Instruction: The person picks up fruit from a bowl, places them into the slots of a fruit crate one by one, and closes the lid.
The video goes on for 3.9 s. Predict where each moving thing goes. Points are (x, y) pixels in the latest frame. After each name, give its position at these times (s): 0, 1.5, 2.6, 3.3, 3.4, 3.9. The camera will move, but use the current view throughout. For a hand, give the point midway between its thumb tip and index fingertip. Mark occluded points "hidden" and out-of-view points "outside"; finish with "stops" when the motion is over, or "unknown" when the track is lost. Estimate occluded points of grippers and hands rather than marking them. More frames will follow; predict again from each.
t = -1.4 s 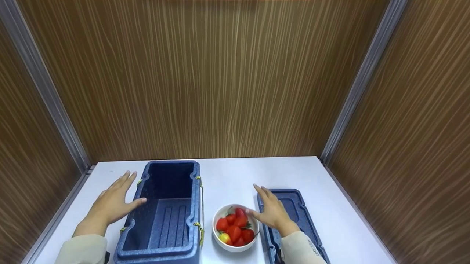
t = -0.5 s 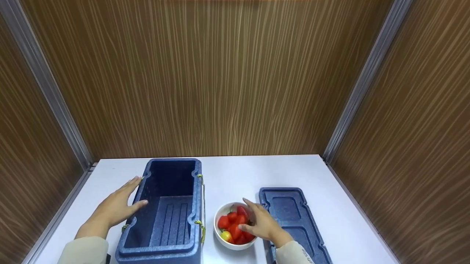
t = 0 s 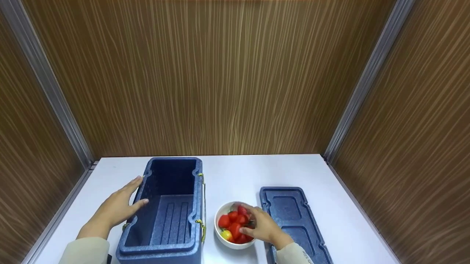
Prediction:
round red tomato: (235, 230) (236, 230) (238, 205) (231, 185) (228, 184) (212, 181)
right hand: (244, 215) (237, 228) (239, 203) (232, 183) (229, 182) (213, 180)

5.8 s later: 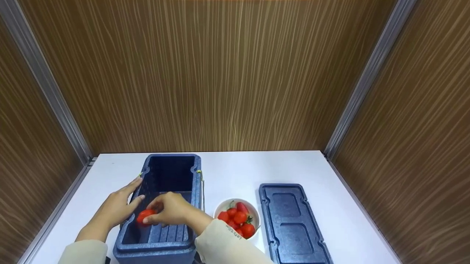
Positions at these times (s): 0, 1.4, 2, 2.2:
right hand: (150, 215) (156, 187) (197, 158) (205, 157)

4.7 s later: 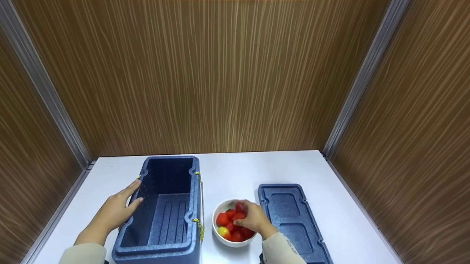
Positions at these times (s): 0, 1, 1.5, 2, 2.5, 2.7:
small red tomato: (239, 218) (236, 218) (230, 209) (225, 193) (216, 178) (210, 176)
right hand: (239, 210) (237, 216) (231, 206) (227, 188) (219, 173) (214, 172)

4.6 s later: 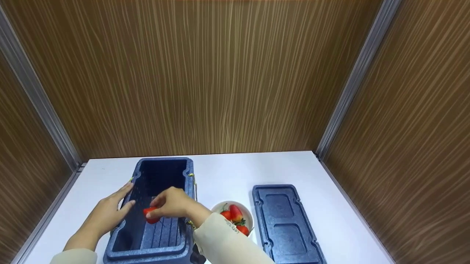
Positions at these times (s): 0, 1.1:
small red tomato: (152, 215) (169, 215)
right hand: (154, 210) (158, 181)

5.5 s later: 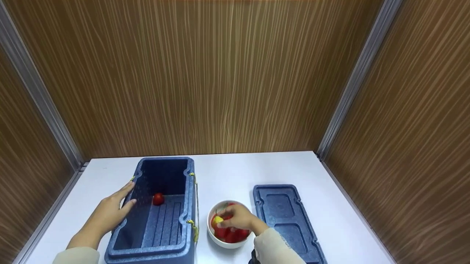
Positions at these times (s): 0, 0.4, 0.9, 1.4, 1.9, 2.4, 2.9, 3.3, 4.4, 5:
red and yellow pepper: (219, 225) (217, 211) (213, 193) (200, 183) (177, 188) (159, 201) (159, 208) (159, 215) (164, 238) (164, 238)
right hand: (222, 220) (221, 204) (218, 186) (206, 175) (182, 180) (165, 192) (163, 201) (161, 206) (166, 184) (194, 169)

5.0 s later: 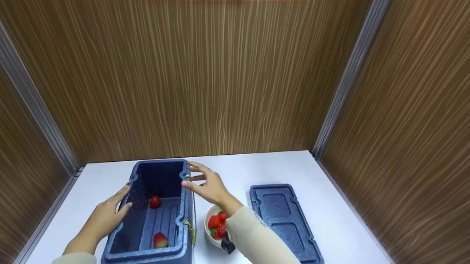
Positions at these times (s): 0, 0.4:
right hand: (189, 171) (202, 174)

